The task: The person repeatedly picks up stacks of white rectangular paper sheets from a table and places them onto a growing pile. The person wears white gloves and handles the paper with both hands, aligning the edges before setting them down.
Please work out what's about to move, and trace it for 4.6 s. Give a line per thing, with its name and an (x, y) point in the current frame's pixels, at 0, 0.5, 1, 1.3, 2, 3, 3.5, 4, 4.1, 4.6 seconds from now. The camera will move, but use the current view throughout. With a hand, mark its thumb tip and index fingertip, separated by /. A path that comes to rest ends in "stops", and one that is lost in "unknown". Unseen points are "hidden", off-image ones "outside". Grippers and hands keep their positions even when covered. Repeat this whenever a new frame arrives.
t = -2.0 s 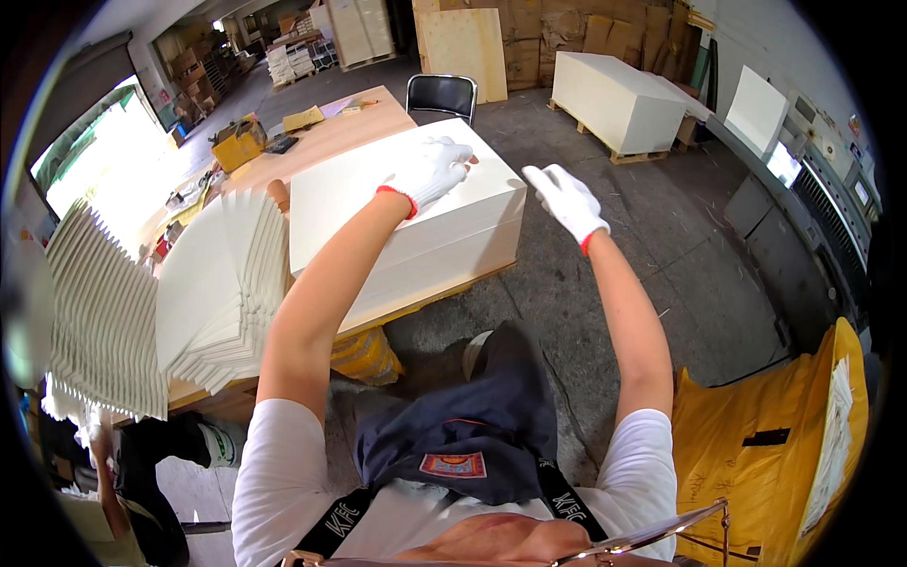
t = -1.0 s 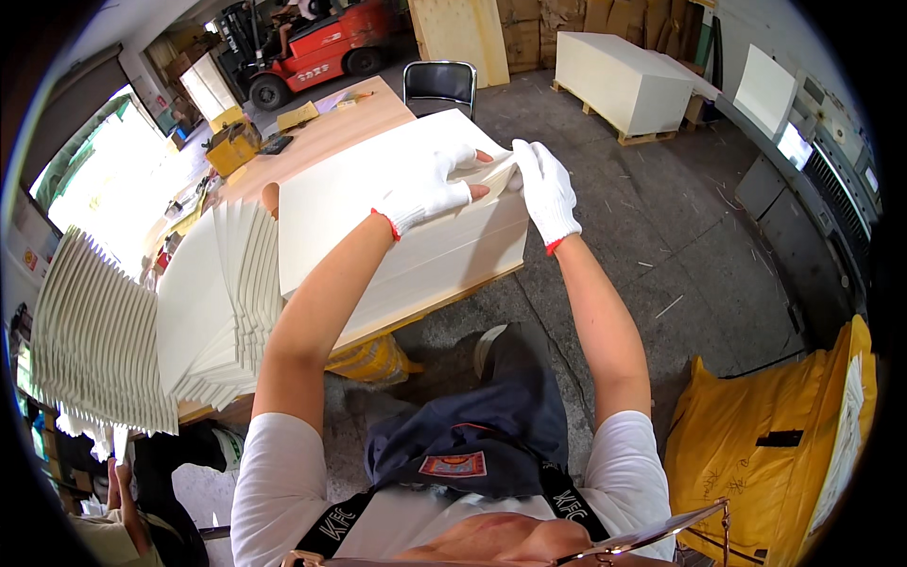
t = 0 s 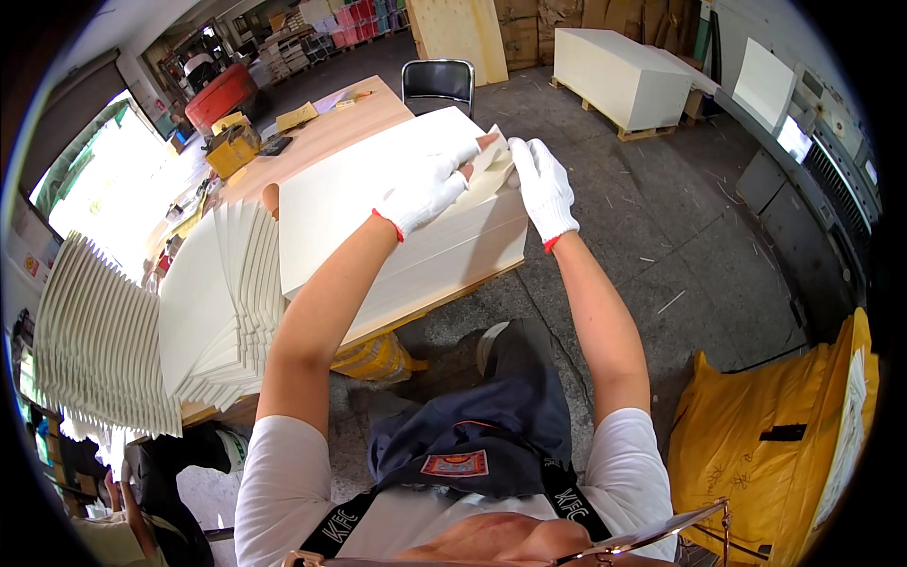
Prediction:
left hand: (477, 174)/(485, 157) (483, 188)/(484, 167) (485, 187)/(485, 173) (486, 190)/(487, 170) (477, 191)/(498, 171) (489, 186)/(493, 161) (483, 180)/(489, 160) (485, 181)/(488, 166) (483, 176)/(488, 166) (490, 191)/(490, 170)
right hand: (517, 141)/(522, 163) (519, 142)/(523, 164) (517, 145)/(524, 165) (517, 144)/(525, 165) (506, 179)/(535, 187) (522, 145)/(520, 164) stops

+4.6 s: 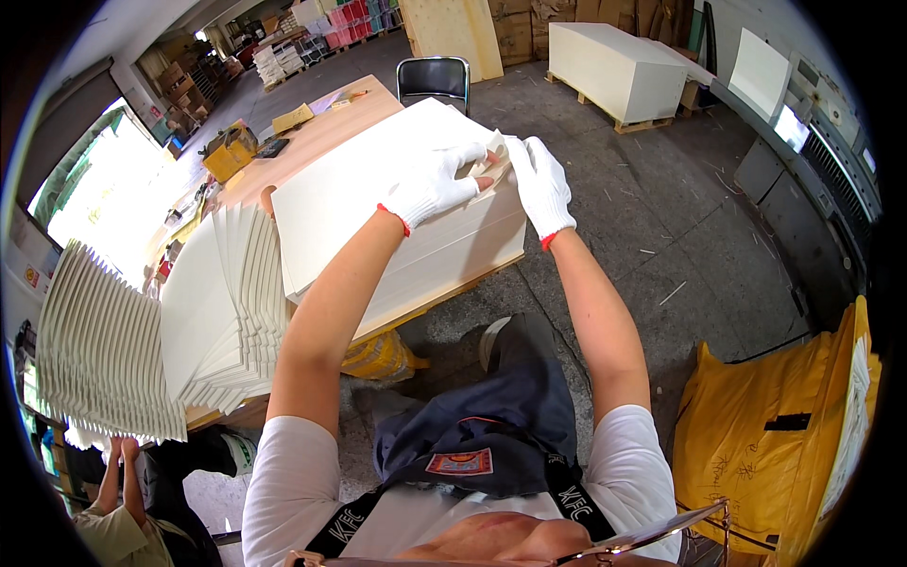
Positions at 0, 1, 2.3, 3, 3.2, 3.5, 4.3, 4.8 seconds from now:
right hand: (513, 140)/(519, 161) (519, 138)/(519, 164) (480, 222)/(491, 181) (501, 173)/(526, 169) (492, 154)/(513, 153) (508, 135)/(511, 159) (512, 145)/(515, 154) (513, 143)/(515, 155)

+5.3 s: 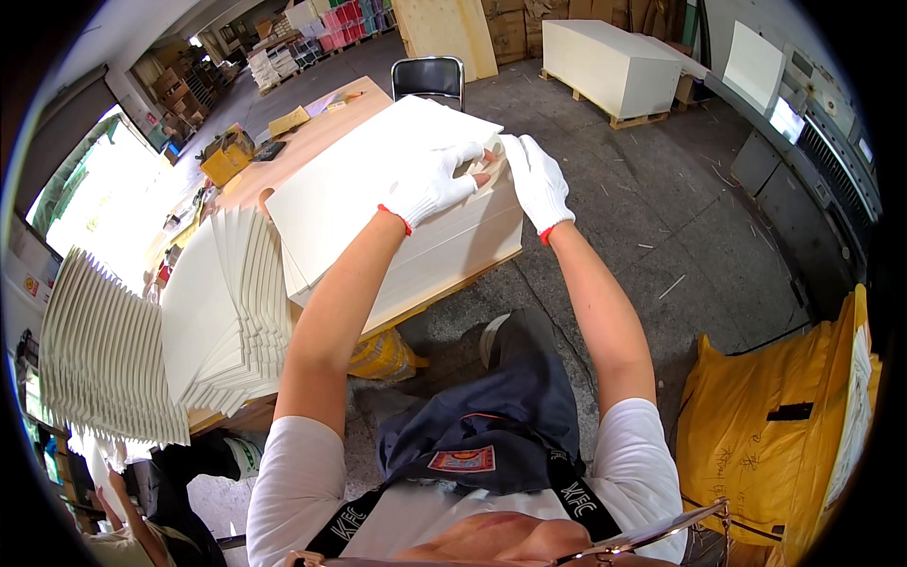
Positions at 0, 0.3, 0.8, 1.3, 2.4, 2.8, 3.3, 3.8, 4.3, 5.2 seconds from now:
right hand: (509, 140)/(513, 151) (509, 141)/(512, 151) (510, 141)/(514, 151) (476, 216)/(488, 175) (510, 141)/(510, 157) (512, 143)/(513, 156) unknown

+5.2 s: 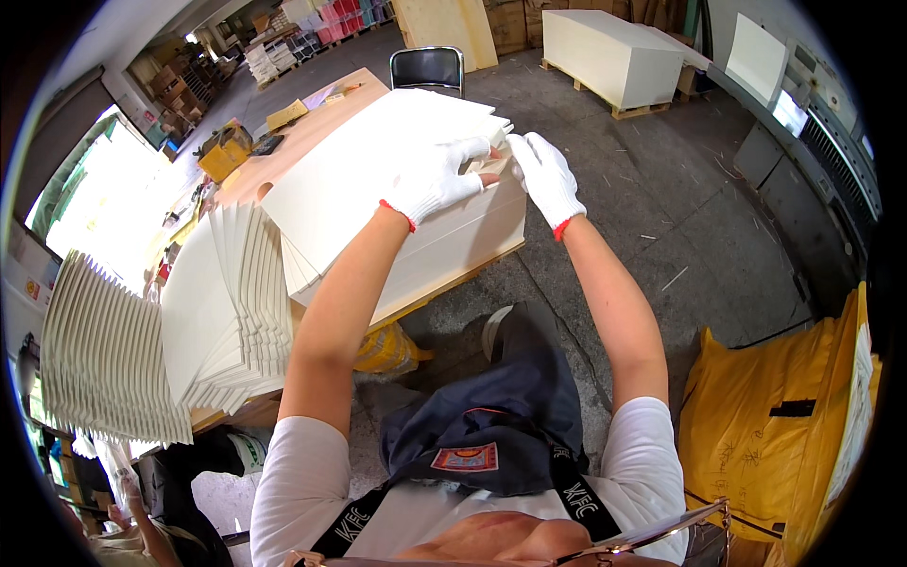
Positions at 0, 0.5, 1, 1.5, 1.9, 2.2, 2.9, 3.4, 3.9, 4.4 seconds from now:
bunch of white paper sheets: (373, 164) (372, 165) (368, 170) (410, 217) (311, 268) (138, 258) (190, 300) (207, 292) stops
left hand: (483, 174)/(489, 159) (480, 172)/(495, 142) (411, 280)/(425, 270) (301, 301)/(354, 276) (272, 375)/(268, 349) (154, 353)/(148, 336) (183, 345)/(178, 336) (201, 403)/(199, 381) (427, 225)/(431, 187) (469, 171)/(471, 159)
right hand: (512, 138)/(517, 161) (523, 127)/(537, 140) (410, 176)/(403, 181) (518, 228)/(511, 226) (443, 238)/(428, 218) (200, 301)/(204, 291) (213, 293)/(227, 293) (265, 334)/(270, 342) (540, 176)/(539, 197) (494, 163)/(523, 155)

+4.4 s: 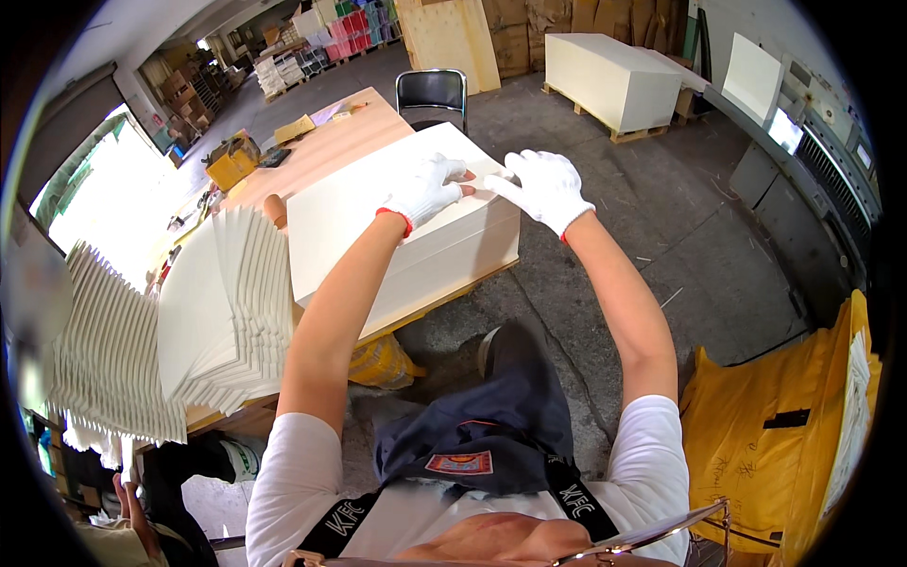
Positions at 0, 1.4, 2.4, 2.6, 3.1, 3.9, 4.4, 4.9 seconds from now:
right hand: (490, 182)/(517, 175) (507, 155)/(511, 165) (505, 157)/(510, 167) (503, 158)/(510, 169) (505, 157)/(511, 170) (498, 187)/(519, 183) (510, 158)/(509, 174) (507, 160)/(509, 173)

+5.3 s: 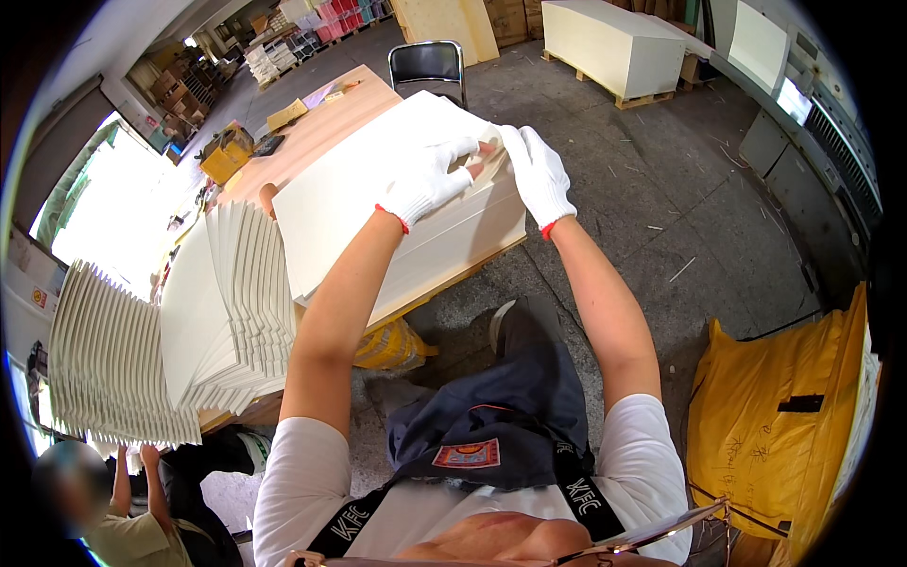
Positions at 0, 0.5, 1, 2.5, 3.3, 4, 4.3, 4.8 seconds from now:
right hand: (509, 132)/(512, 147) (509, 132)/(513, 149) (508, 132)/(513, 150) (504, 167)/(527, 164) (510, 134)/(512, 145) stops

